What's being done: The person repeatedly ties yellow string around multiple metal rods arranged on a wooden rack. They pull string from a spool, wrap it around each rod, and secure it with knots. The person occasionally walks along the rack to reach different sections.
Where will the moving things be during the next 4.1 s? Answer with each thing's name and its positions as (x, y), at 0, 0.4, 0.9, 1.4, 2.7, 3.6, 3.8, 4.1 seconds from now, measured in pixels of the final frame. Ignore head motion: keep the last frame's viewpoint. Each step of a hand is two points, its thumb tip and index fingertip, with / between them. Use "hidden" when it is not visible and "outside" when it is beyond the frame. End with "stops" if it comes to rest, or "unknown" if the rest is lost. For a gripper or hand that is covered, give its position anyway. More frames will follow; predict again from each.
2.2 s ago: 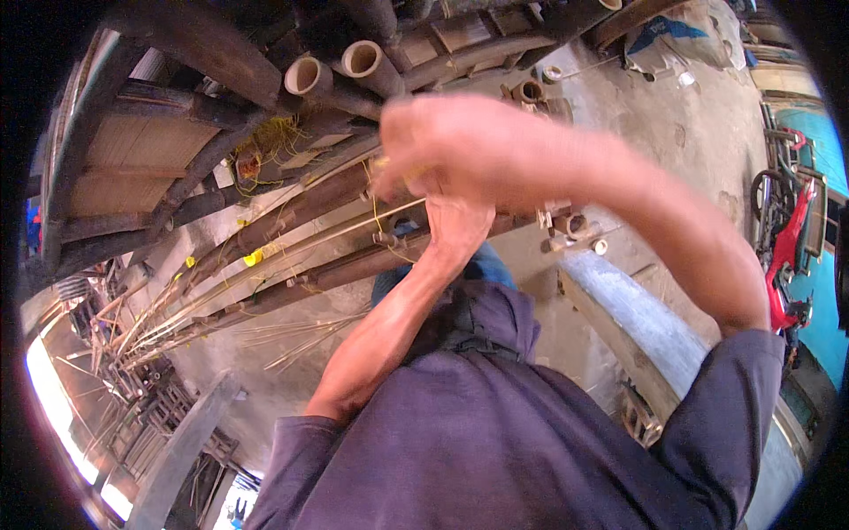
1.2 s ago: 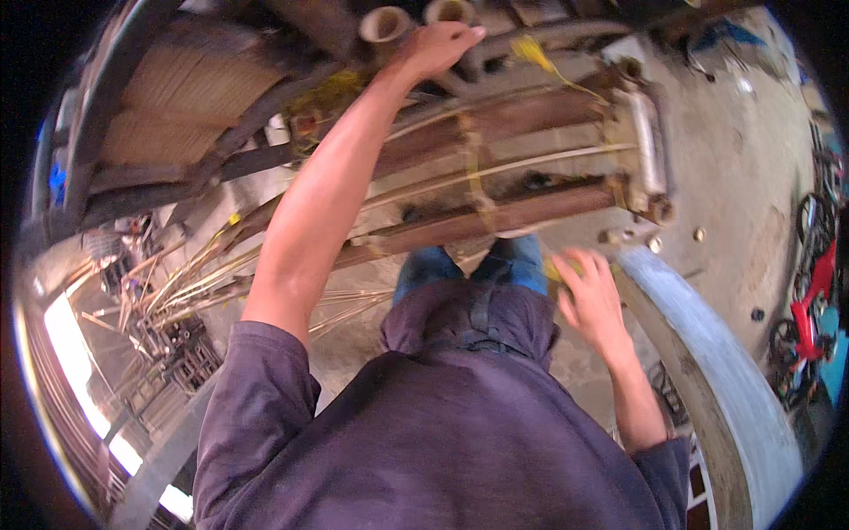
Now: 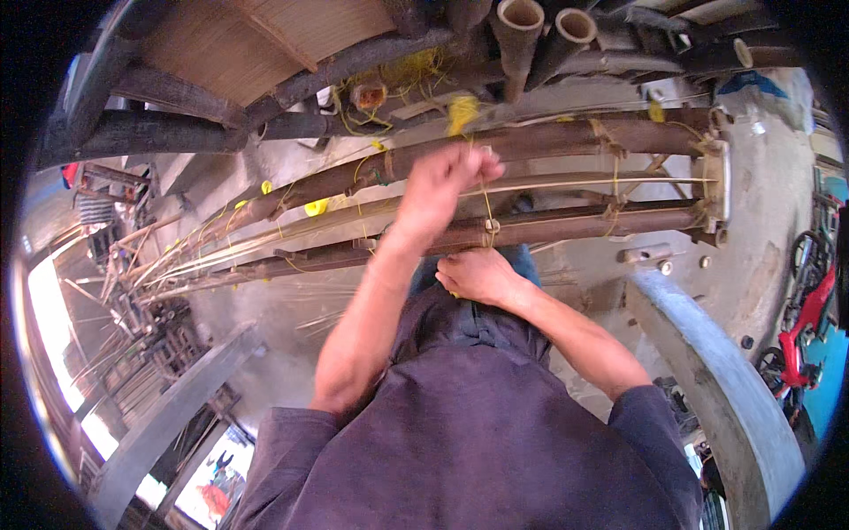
yellow string bundle: (462, 114) (453, 62) (445, 119) (445, 119) (445, 119) (445, 119) hidden hidden
yellow string bundle: (455, 293) (469, 280) (498, 252) (498, 252) (498, 252) (498, 252) hidden hidden
yellow string bundle: hidden hidden (314, 274) (296, 213) hidden (378, 144) stops
yellow string bundle: (378, 146) (374, 187) (370, 244) (369, 302) hidden (400, 266) stops
yellow string bundle: hidden hidden hidden hidden hidden (302, 138) (296, 163) (230, 210)
yellow string bundle: (265, 187) (265, 187) (265, 187) (265, 187) hidden (283, 286) stops
left hand: (489, 159)/(491, 173) (438, 86)/(438, 89) (372, 215)/(370, 205) (376, 212)/(370, 213) (306, 233)/(306, 225) (314, 149)/(317, 164) (297, 191)/(297, 185) (213, 186)/(216, 179)
right hand: (445, 272)/(457, 270) (453, 329)/(436, 287) (297, 245)/(294, 234) (350, 290)/(354, 284) (248, 243)/(252, 233) (306, 294)/(310, 290) (337, 311)/(336, 298) (291, 313)/(297, 299)

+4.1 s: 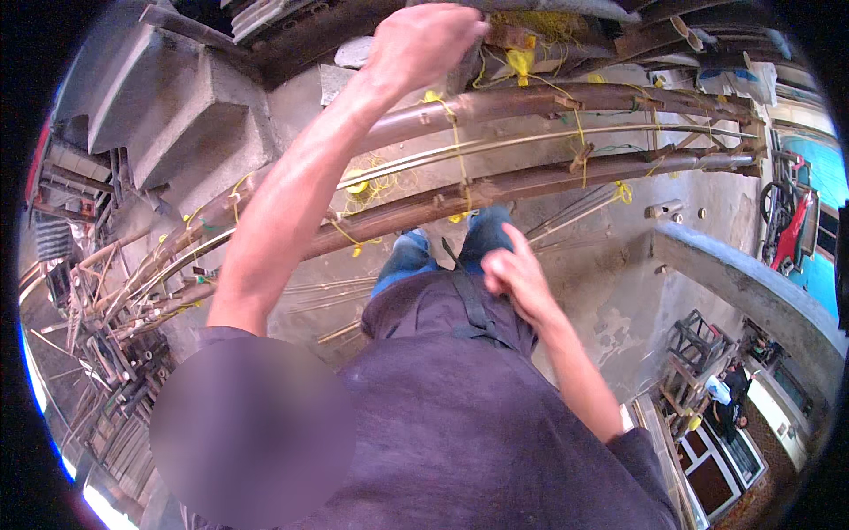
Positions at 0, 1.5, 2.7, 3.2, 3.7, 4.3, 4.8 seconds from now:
yellow string bundle: (456, 217) (399, 53) (408, 110) hidden hidden hidden hidden
yellow string bundle: (432, 97) (446, 279) (472, 231) (472, 231) hidden hidden hidden
yellow string bundle: hidden (357, 247) (321, 138) (333, 122) hidden hidden (353, 131)
yellow string bundle: hidden hidden (323, 291) (367, 267) stops
yellow string bundle: hidden hidden hidden hidden (172, 323) (228, 189) (266, 168)
left hand: (479, 31)/(471, 27) (390, 23)/(392, 52) (334, 192)/(333, 199) (309, 127)/(310, 120) (260, 235)/(258, 221) (264, 224)/(265, 217) (255, 226)/(253, 224)
right hand: (495, 263)/(489, 245) (441, 273)/(421, 254) (314, 278)/(325, 274) (328, 326)/(304, 286) (163, 262)/(161, 239) (213, 139)/(241, 124) (235, 188)/(257, 187)

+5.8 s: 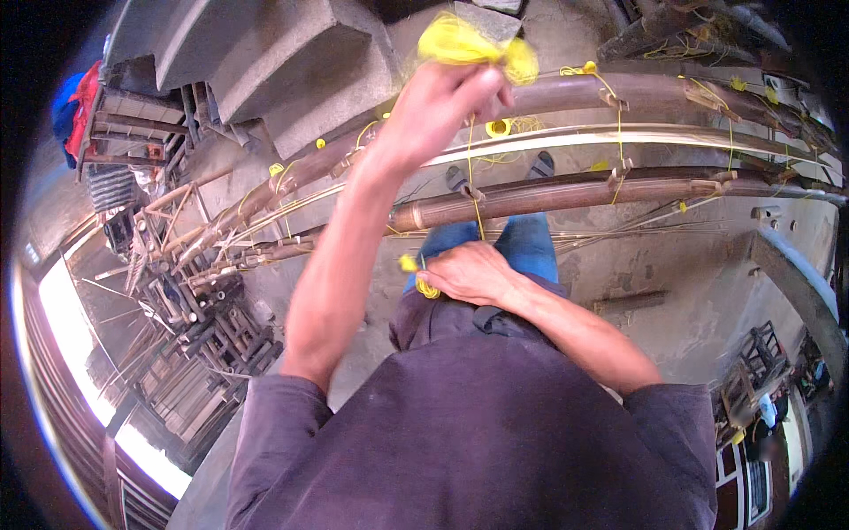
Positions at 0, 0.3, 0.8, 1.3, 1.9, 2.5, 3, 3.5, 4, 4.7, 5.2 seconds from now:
yellow string bundle: (475, 48) (458, 41) (489, 77) (489, 77) (489, 77) (489, 77) hidden hidden hidden hidden hidden
yellow string bundle: (423, 280) (452, 256) hidden hidden hidden hidden hidden hidden hidden hidden hidden
yellow string bundle: hidden hidden (373, 253) (269, 221) (345, 149) hidden hidden hidden hidden hidden hidden
yellow string bundle: hidden hidden hidden hidden (374, 290) hidden hidden hidden (393, 252) hidden hidden
yellow string bundle: hidden hidden hidden (286, 274) hidden hidden (232, 204) (269, 184) (289, 165) (314, 143) (314, 143)
yellow string bundle: hidden (319, 146) (319, 146) (319, 146) (319, 146) (319, 146) (319, 146) (331, 277) hidden hidden hidden
yellow string bundle: hidden hidden hidden hidden hidden hidden hidden hidden hidden (226, 207) (275, 139)
yellow string bundle: hidden (273, 174) (273, 174) (273, 174) (273, 174) (273, 174) (273, 174) (273, 174) (273, 174) (232, 150) (326, 288)
left hand: (501, 82)/(501, 100) (459, 53)/(459, 66) (374, 191)/(375, 174) (389, 163)/(396, 155) (364, 178)/(386, 175) (282, 126)/(292, 114) (317, 201)/(320, 194) (293, 193)/(312, 192) (249, 156)/(259, 146) (279, 222)/(281, 220) (268, 151)/(276, 162)
right hand: (426, 276)/(444, 280) (459, 273)/(467, 241) (369, 265)/(371, 256) (234, 135)/(263, 117) (368, 269)/(383, 265) (344, 251)/(365, 234) (239, 170)/(249, 145) (315, 268)/(313, 262) (297, 265)/(311, 246) (225, 194)/(226, 184) (304, 280)/(301, 274)

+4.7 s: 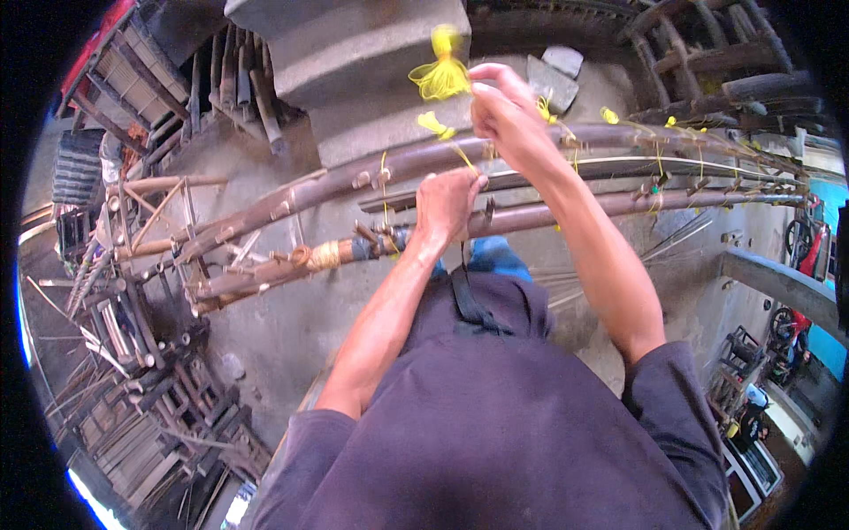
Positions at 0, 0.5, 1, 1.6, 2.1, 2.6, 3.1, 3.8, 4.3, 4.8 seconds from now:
long thin bamboo strip: hidden hidden hidden hidden hidden (628, 297) (554, 278) (641, 315) (721, 196) (698, 136)
yellow string bundle: (434, 126) (497, 89) (481, 104) (464, 121) (464, 121) hidden hidden hidden hidden hidden
yellow string bundle: (442, 69) (461, 296) hidden hidden hidden hidden hidden hidden hidden hidden
yellow string bundle: hidden hidden (385, 294) (336, 151) (394, 82) hidden hidden hidden hidden hidden
yellow string bundle: hidden hidden hidden (389, 249) (342, 291) hidden hidden hidden hidden hidden
left hand: (485, 181)/(475, 182) (492, 95)/(482, 114) (391, 205)/(393, 196) (388, 207)/(385, 206) (395, 87)/(383, 105) (505, 103)/(499, 78) (644, 200)/(653, 178) (557, 377)/(552, 363) (656, 218)/(657, 207) (579, 156)/(585, 141)
right hand: (469, 102)/(458, 94) (466, 276)/(457, 269) (402, 273)/(404, 281) (358, 207)/(368, 213) (348, 297)/(357, 294) (551, 355)/(550, 354) (559, 272)/(557, 276) (672, 321)/(668, 320) (581, 316)/(591, 315) (606, 346)/(610, 345)

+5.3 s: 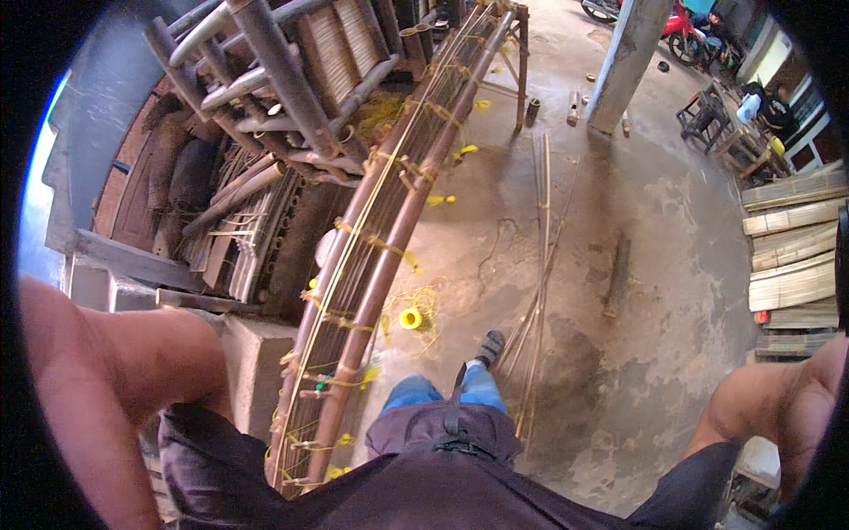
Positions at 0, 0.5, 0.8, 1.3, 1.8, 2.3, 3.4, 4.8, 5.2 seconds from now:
long thin bamboo strip: (361, 219) (361, 219) (361, 219) (361, 219) (446, 75) (480, 16) (474, 50) (479, 39) (474, 56)
left hand: (159, 169)/(158, 128) (440, 10)/(436, 5) outside (462, 28)/(459, 32) outside (494, 9)/(495, 19) (488, 17)/(487, 31) (487, 18)/(490, 34) (487, 28)/(484, 33)
right hand: (709, 349)/(735, 310) (679, 68)/(676, 44) outside (552, 10)/(550, 8) outside outside outside outside (517, 8)/(511, 15)

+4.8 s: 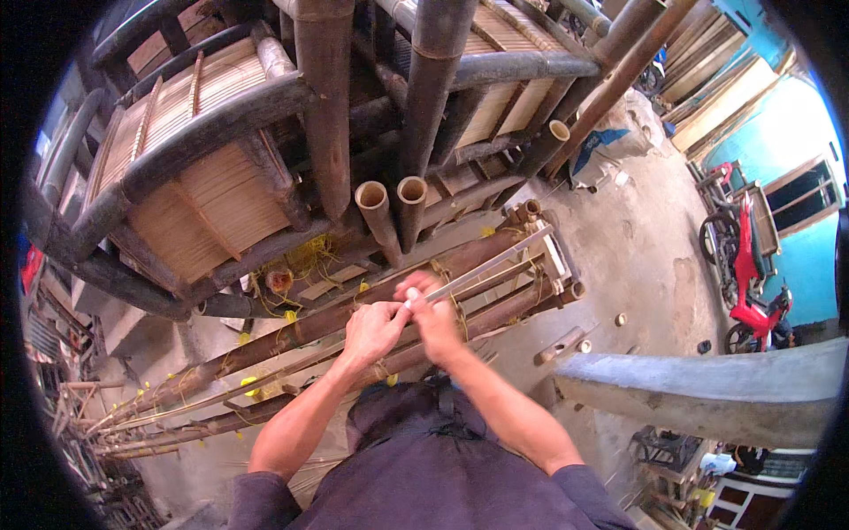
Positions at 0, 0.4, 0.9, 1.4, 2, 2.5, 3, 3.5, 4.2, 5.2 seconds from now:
long thin bamboo strip: (338, 347) (341, 337) (358, 336) (366, 330) (386, 330) (426, 299) (432, 305) (438, 294) (429, 307) (381, 329)
yellow string bundle: hidden hidden hidden (490, 224) (490, 224) (490, 224) (490, 224) (490, 224) (490, 224) (528, 366)
yellow string bundle: hidden hidden hidden hidden hidden hidden hidden hidden (569, 260) (503, 200)
yellow string bundle: hidden hidden hidden (423, 256) (424, 375) hidden hidden hidden hidden hidden
yellow string bundle: (428, 350) (428, 350) (437, 370) (432, 315) (427, 247) hidden hidden hidden (425, 255) hidden
left hand: (410, 304)/(391, 328) (399, 312)/(395, 311) (432, 309)/(430, 301) (452, 299)/(448, 297) (424, 223)/(426, 243) (515, 262)/(511, 246) (518, 268)/(517, 265) (521, 259)/(519, 251) (514, 274)/(508, 265) (487, 198)/(486, 215)
right hand: (476, 245)/(468, 262) (524, 282)/(512, 276) (454, 369)/(449, 373) (429, 235)/(432, 236) (436, 379)/(442, 378) (570, 367)/(559, 355) (569, 360)/(565, 355) (521, 333)/(518, 319) (584, 273)/(587, 270) (518, 344)/(507, 342)

